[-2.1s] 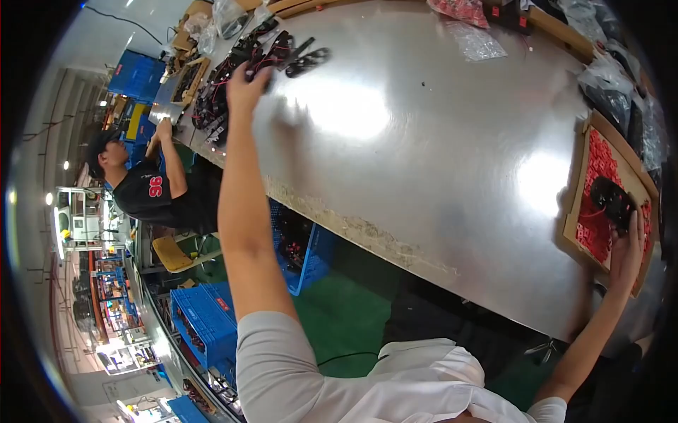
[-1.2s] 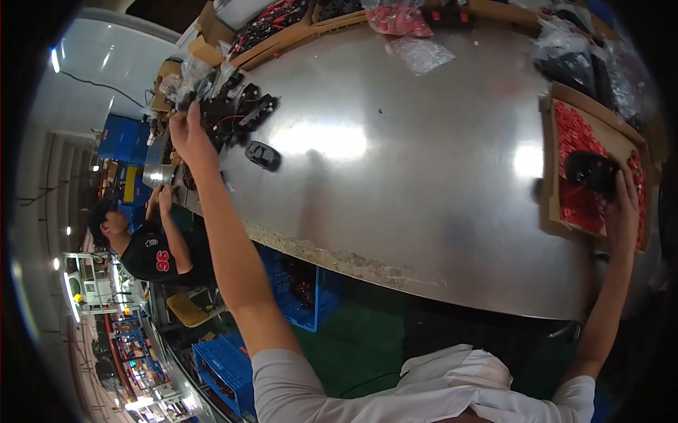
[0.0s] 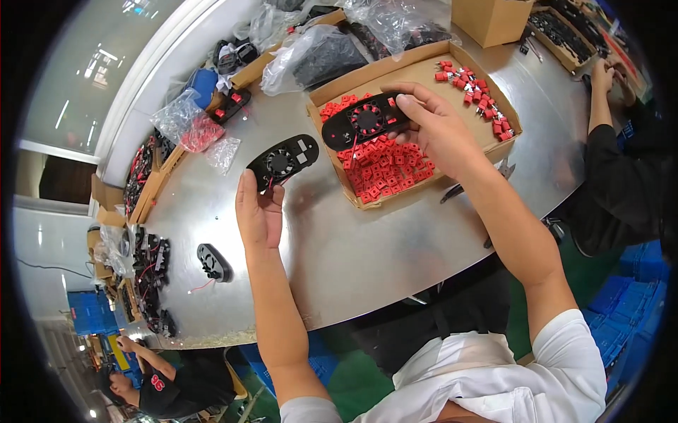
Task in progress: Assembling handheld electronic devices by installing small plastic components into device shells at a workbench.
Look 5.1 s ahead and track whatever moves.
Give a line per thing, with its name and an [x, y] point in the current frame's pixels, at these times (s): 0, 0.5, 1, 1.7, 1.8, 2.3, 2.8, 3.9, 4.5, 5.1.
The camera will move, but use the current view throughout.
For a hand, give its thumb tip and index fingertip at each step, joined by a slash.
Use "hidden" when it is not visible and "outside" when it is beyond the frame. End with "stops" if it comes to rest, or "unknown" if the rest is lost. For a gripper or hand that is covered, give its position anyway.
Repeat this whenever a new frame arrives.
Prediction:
black oval device shell with fan: [367, 119] [358, 137] [359, 140] [385, 128] [392, 130] [368, 146] [352, 140] [199, 167] [298, 154] [333, 188]
black oval device shell with fan: [282, 162] [286, 169] [254, 221] [163, 251] hidden hidden hidden hidden hidden hidden
left hand: [246, 173]/[257, 165] [242, 183]/[257, 170] [230, 225]/[227, 208] [174, 246]/[150, 247] [196, 210]/[175, 203] [376, 148]/[357, 121] [352, 145]/[331, 126] [171, 184]/[181, 169] [280, 164]/[271, 151] [323, 195]/[319, 181]
right hand: [400, 96]/[383, 89] [387, 113]/[378, 113] [391, 116]/[381, 114] [418, 101]/[401, 103] [425, 102]/[407, 104] [407, 115]/[390, 104] [400, 115]/[387, 103] [352, 411]/outside [422, 290]/[412, 274] [522, 275]/[493, 261]

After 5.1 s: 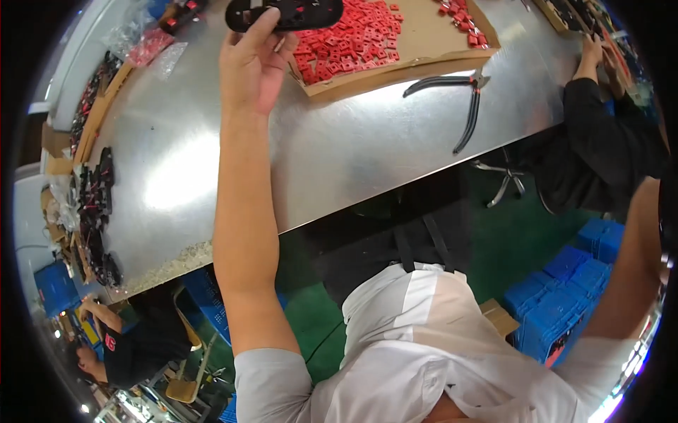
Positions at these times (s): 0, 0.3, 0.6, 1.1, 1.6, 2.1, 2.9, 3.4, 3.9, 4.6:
black oval device shell with fan: [284, 12] outside outside outside outside outside outside outside hidden outside
left hand: [270, 16]/[267, 5] outside outside outside outside outside outside outside unknown

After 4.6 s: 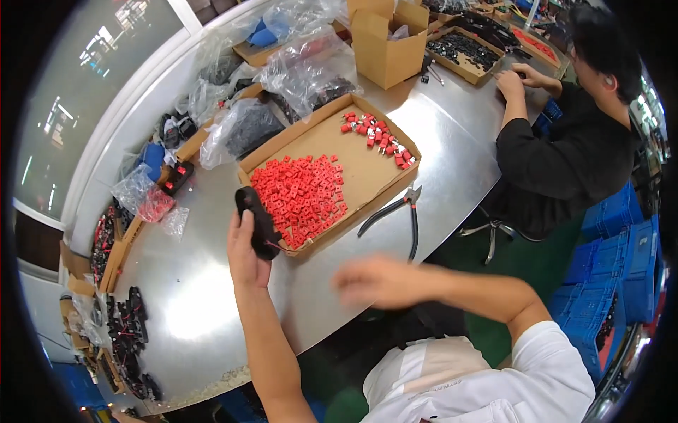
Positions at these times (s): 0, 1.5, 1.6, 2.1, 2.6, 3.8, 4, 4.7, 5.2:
black oval device shell with fan: [257, 222] [330, 272] [334, 290] [344, 305] [345, 308] [112, 282] [143, 296] [317, 302] [316, 309]
red plug with metal prongs: hidden [356, 257] [350, 274] [358, 302] [360, 302] [80, 287] [110, 297] hidden hidden
left hand: [243, 212]/[250, 201] [318, 275]/[323, 249] [322, 296]/[324, 269] [355, 324]/[333, 298] [361, 320]/[338, 306] [102, 303]/[90, 268] [132, 313]/[119, 275] [327, 318]/[319, 299] [401, 418]/[419, 397]
right hand: [348, 301]/[339, 291] [362, 265]/[353, 249] [356, 281]/[347, 268] [366, 307]/[354, 297] [362, 307]/[353, 293] [339, 389]/outside [325, 388]/[315, 388] [327, 312]/[313, 292] [331, 300]/[326, 291]

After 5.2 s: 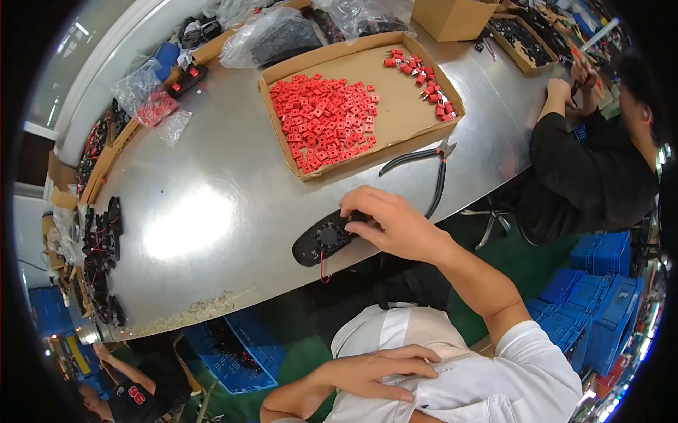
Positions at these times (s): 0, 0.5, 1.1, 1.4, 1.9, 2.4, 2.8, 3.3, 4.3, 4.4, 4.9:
black oval device shell with fan: [328, 236] [329, 226] [330, 228] [332, 233] [342, 229] [341, 235] [341, 229] [343, 228] stops
left hand: [406, 397]/[432, 374] [435, 377]/[460, 354] [382, 279]/[380, 257] [345, 255]/[332, 214] [353, 250]/[345, 217] [354, 252]/[349, 225] [348, 246]/[342, 219] [357, 243]/[346, 217] stops
right hand: [351, 228]/[348, 215] [356, 225]/[356, 217] [358, 227]/[359, 219] [355, 232]/[358, 223] [368, 229]/[369, 222] [366, 229]/[364, 222] [372, 214]/[370, 205] [368, 224]/[366, 219] [374, 185]/[373, 178] [378, 128]/[376, 121] [393, 96]/[393, 93]

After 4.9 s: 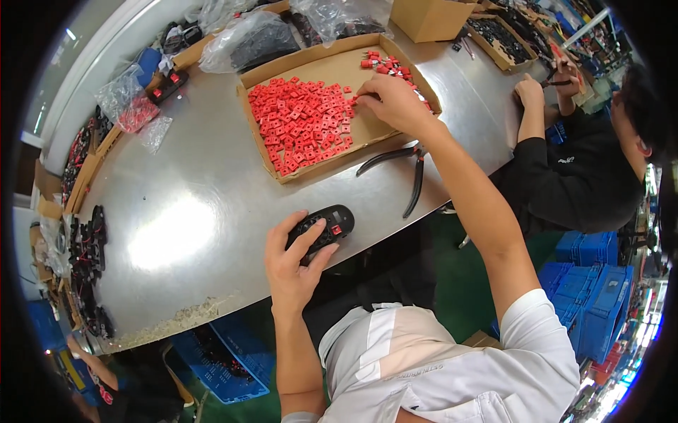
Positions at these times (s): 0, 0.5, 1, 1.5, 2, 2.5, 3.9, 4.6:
small red square plastic cap: [353, 102] [356, 211] [359, 216] [357, 204] [330, 233] [325, 235] [322, 230] [329, 227]
right hand: [360, 97]/[360, 95] [366, 209]/[368, 202] [364, 222]/[366, 209] [362, 216]/[360, 205] [337, 237]/[332, 227] [333, 241]/[327, 232] [335, 245]/[323, 231] [350, 244]/[333, 226]

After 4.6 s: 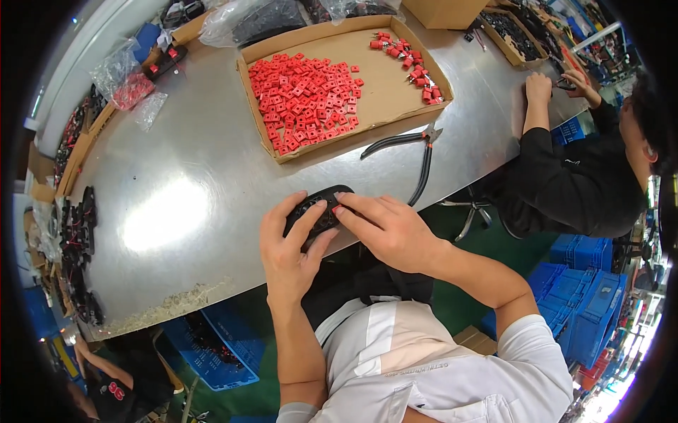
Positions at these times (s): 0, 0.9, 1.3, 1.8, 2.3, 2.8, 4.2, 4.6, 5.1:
black-handled cutting pliers: [416, 148] [416, 148] [416, 148] [416, 148] [416, 148] [416, 148] [422, 153] [370, 197] [359, 204]
right hand: [359, 231]/[342, 209] [353, 222]/[348, 213] [353, 215]/[348, 209] [350, 227]/[342, 213] [349, 215]/[347, 204] [353, 212]/[347, 202] [506, 105]/[441, 108] [447, 175]/[339, 204] [401, 205]/[316, 215]

